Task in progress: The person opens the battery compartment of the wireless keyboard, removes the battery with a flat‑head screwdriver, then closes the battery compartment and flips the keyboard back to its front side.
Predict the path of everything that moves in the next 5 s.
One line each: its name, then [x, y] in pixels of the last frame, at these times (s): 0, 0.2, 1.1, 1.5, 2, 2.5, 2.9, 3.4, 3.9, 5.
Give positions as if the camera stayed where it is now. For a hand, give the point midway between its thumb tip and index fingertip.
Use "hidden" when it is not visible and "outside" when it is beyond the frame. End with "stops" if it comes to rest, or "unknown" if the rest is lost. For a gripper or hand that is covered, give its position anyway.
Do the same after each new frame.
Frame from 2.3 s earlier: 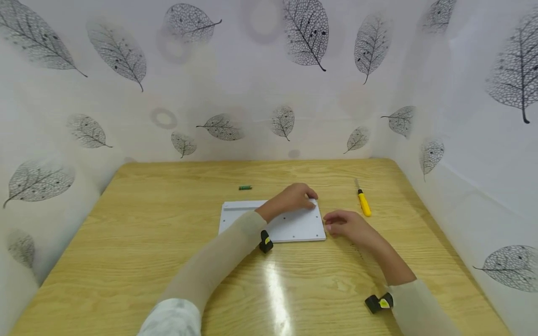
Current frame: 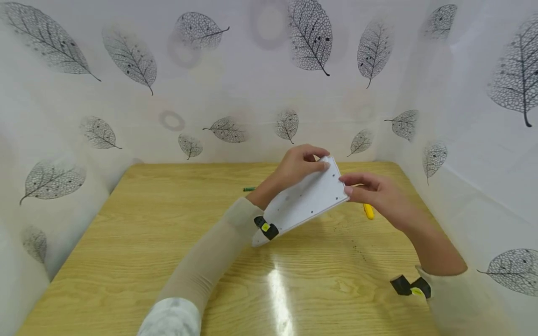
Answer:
white wireless keyboard: [298, 201] [304, 197] [315, 190] [313, 190] [309, 191] [300, 193] [288, 195] [272, 198] [280, 206] [272, 219]
left hand: [328, 159] [329, 152] [318, 139] [314, 141] [312, 151] [302, 164] [282, 170] [249, 182] [239, 204] [219, 223]
right hand: [343, 186] [346, 178] [335, 163] [329, 160] [325, 157] [308, 153] [286, 162] [267, 184] [269, 201] [289, 220]

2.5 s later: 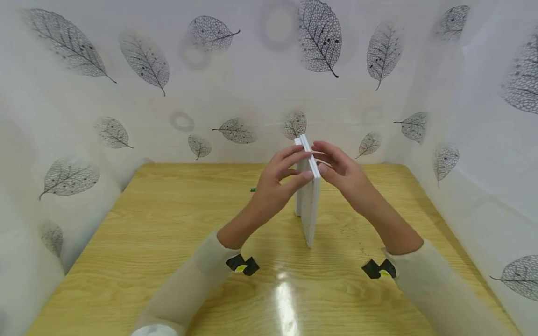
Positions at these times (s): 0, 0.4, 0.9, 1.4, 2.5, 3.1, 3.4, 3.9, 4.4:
white wireless keyboard: [308, 193] [296, 195] [280, 198] [287, 207] [279, 219] [278, 225] [274, 223] stops
left hand: [310, 165] [291, 171] [258, 181] [247, 203] [227, 222] [226, 233] [222, 232] stops
right hand: [317, 153] [294, 162] [275, 184] [277, 201] [296, 221] [298, 223] unknown

